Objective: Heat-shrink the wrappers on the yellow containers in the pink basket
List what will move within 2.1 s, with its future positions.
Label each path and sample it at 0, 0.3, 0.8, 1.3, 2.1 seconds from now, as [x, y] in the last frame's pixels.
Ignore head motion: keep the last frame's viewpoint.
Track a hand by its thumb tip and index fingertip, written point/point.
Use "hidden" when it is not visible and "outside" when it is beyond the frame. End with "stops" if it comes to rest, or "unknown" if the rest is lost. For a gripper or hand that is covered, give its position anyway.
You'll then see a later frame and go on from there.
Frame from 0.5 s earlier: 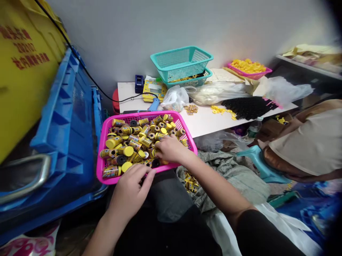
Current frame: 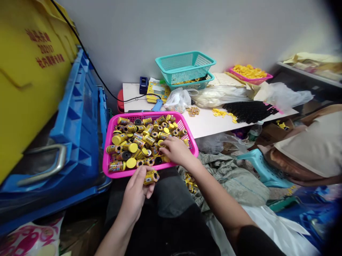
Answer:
small yellow wrapped container: [151, 177] [147, 176] [143, 181] [151, 181] hidden
small yellow wrapped container: hidden hidden [164, 147] [165, 175] [136, 144]
left hand: [150, 167]/[153, 170] [146, 176]/[149, 170] [143, 176]/[148, 176] [166, 180]/[164, 170] [142, 146]/[140, 138]
right hand: [160, 149]/[161, 147] [152, 154]/[155, 144] [161, 155]/[163, 144] [168, 188]/[166, 166] [163, 155]/[167, 154]

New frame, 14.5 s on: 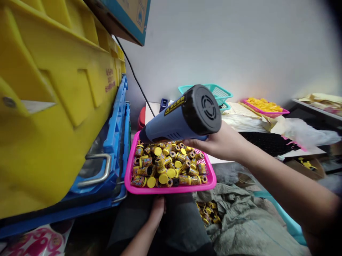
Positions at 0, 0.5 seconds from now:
blue heat gun: [179, 119] [167, 118]
right hand: [185, 142]/[186, 132] [172, 139]/[176, 130]

